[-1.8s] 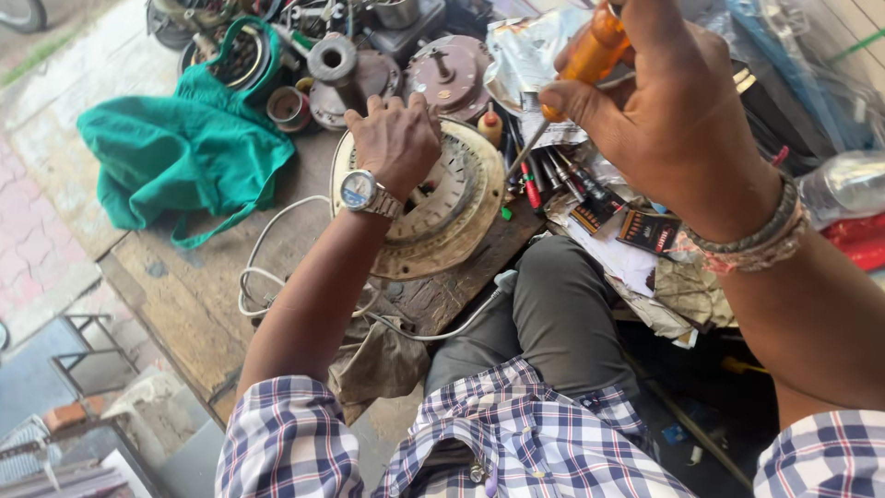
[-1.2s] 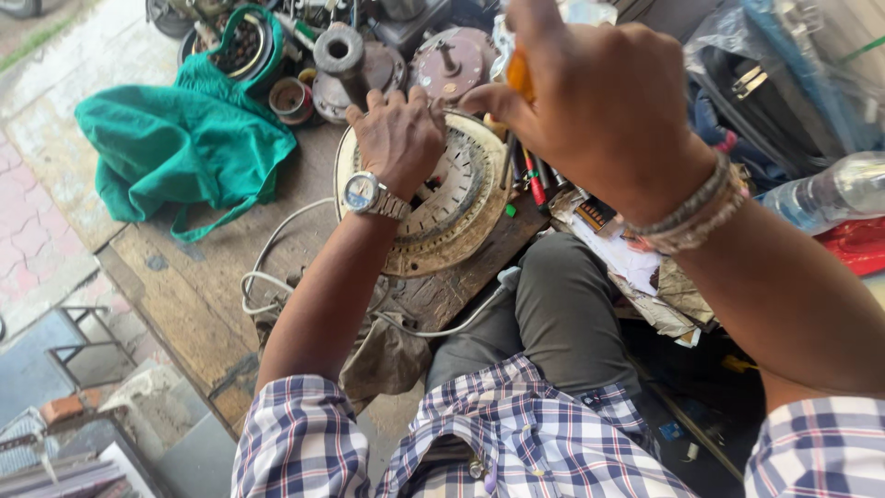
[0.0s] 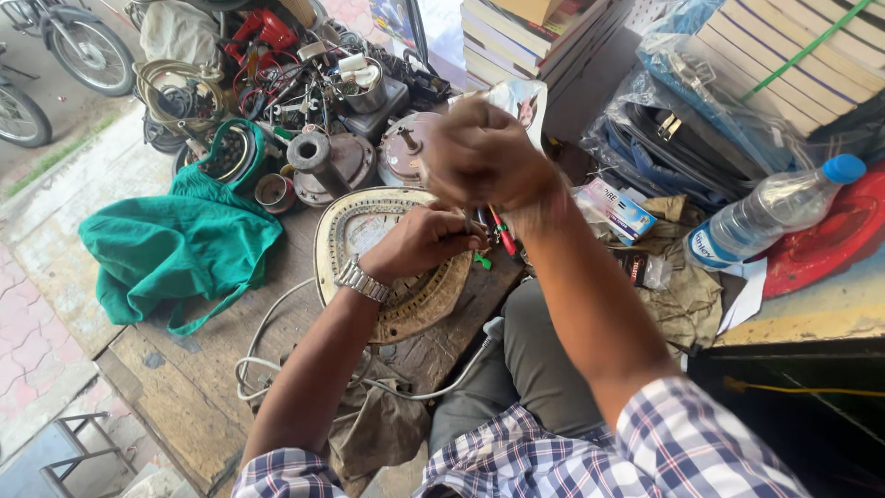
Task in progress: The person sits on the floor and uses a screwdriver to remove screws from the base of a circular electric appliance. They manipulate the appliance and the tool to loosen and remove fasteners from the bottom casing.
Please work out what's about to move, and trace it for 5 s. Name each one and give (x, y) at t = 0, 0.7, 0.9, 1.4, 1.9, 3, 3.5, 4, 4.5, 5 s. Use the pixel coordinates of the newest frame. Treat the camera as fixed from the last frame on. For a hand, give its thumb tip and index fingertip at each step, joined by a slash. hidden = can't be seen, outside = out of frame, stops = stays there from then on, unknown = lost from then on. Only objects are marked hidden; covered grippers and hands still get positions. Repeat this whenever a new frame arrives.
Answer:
orange-handled screwdriver: (463, 194) (483, 181) (475, 194) (477, 190) (470, 173) (465, 184) (466, 195) (465, 200) (455, 202) (469, 168)
right hand: (450, 149)/(451, 185) (449, 124)/(439, 160) (485, 126)/(463, 134) (487, 127)/(461, 137) (461, 118)/(439, 121) (454, 216)/(412, 182) (456, 179)/(455, 140) (457, 180)/(468, 158) (467, 192)/(439, 192) (461, 185)/(427, 131)

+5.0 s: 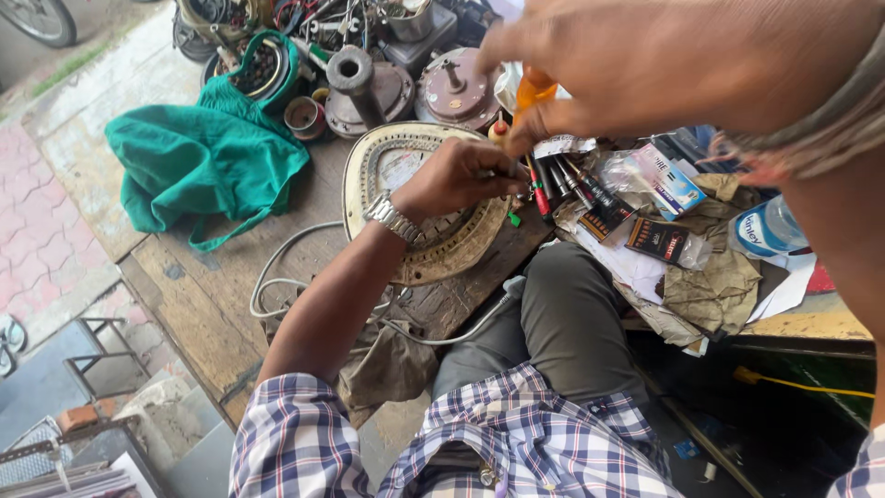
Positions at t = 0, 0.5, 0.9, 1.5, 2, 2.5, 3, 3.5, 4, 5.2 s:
orange-handled screwdriver: (534, 100) (553, 140) (563, 98) (598, 113) (519, 138) (513, 122) (506, 130) (494, 160) (621, 141) hidden
left hand: (518, 191)/(522, 180) (483, 198)/(521, 176) (487, 207)/(509, 188) (461, 128)/(458, 121) (453, 118)/(441, 113) (453, 119)/(442, 112) (450, 120)/(440, 114) (443, 128)/(435, 117) (453, 120)/(441, 111) (451, 118)/(441, 112)
right hand: (523, 118)/(493, 51) (530, 112)/(538, 62) (557, 106)/(580, 45) (610, 122)/(642, 73) (501, 151)/(518, 68) (477, 137)/(485, 47) (467, 138)/(483, 84) (433, 132)/(443, 137) (656, 113)/(661, 123) (611, 143)/(651, 99)

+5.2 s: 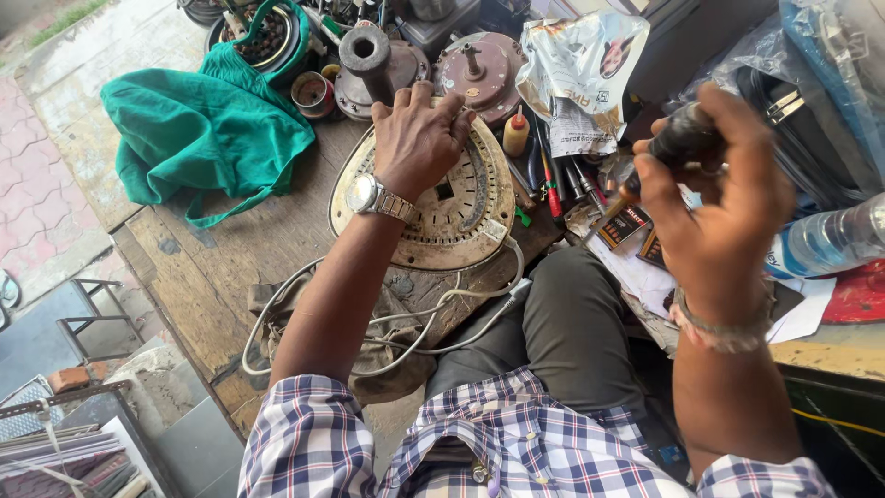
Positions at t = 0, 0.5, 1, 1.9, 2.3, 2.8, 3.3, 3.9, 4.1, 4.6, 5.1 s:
cream electric appliance base with cord: (423, 188) (423, 187) (424, 189) (425, 189) (424, 188) (426, 189) (422, 206) (433, 222) (432, 221) (433, 220) (433, 201)
black-handled screwdriver: (647, 169) (548, 162) (535, 163) (520, 172) (521, 166) (521, 153) (584, 206) (610, 264) (606, 268) (587, 268) (555, 203)
left hand: (469, 110)/(458, 102) (470, 111)/(458, 105) (470, 112)/(458, 103) (470, 113)/(460, 101) (470, 114)/(460, 103) (464, 119)/(460, 97) (467, 134)/(443, 103) (490, 158)/(459, 118) (487, 156)/(455, 117) (491, 155)/(458, 115) (487, 131)/(461, 100)
right hand: (644, 156)/(696, 113) (536, 151)/(586, 92) (507, 169)/(561, 114) (498, 190)/(520, 137) (494, 175)/(505, 133) (499, 109)/(482, 129) (664, 165)/(644, 145) (687, 280)/(680, 241) (680, 287)/(675, 243) (633, 273)/(608, 245) (566, 170)/(545, 176)

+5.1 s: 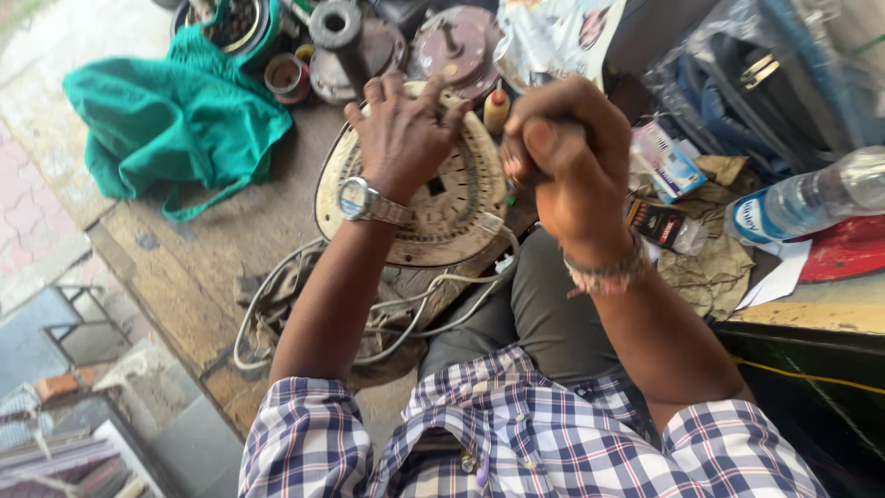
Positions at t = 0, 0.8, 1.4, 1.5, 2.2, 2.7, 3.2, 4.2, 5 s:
cream electric appliance base with cord: (412, 181) (403, 173) (403, 173) (403, 171) (400, 171) (409, 165) (409, 165) (406, 165) (401, 163)
black-handled screwdriver: (528, 169) (523, 148) (541, 119) (525, 114) (498, 126) (503, 140) (508, 150) (499, 129) (514, 126)
left hand: (463, 106)/(436, 76) (447, 93)/(424, 72) (446, 96)/(424, 73) (442, 95)/(426, 66) (441, 97)/(422, 68) (489, 200)/(503, 162) (493, 185)/(502, 169) (501, 179)/(493, 172) (500, 180)/(500, 166)
right hand: (538, 133)/(518, 142) (546, 79)/(521, 86) (538, 140)/(541, 151) (495, 87)/(486, 110) (491, 97)/(470, 85) (479, 142)/(507, 95) (504, 172)/(471, 132) (501, 144)/(502, 95) (499, 151)/(481, 105)

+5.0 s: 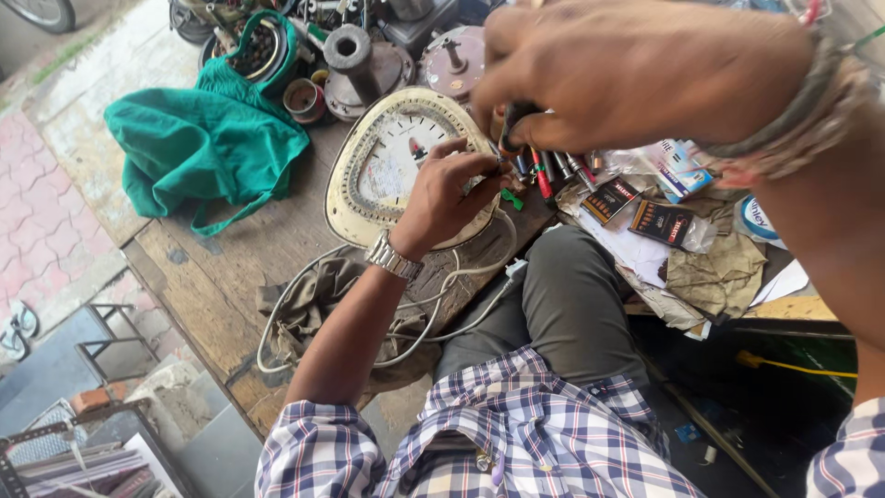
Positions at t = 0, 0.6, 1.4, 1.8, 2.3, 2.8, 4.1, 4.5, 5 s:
black-handled screwdriver: (512, 127) (505, 137) (508, 150) (583, 152) (560, 242) (545, 189) (546, 225) (582, 219) (584, 178)
left hand: (505, 182)/(504, 169) (504, 184)/(506, 175) (510, 209)/(501, 182) (513, 206)/(499, 182) (482, 235)/(456, 199) (464, 234)/(415, 195) (406, 229)/(355, 171) (413, 236)/(304, 192) (361, 171)/(364, 131)
right hand: (499, 151)/(480, 110) (497, 132)/(485, 100) (535, 142)/(501, 116) (640, 126)/(645, 115) (533, 253)/(532, 239) (506, 219)/(503, 214) (508, 248)/(508, 237) (564, 231)/(563, 211) (606, 206)/(627, 184)

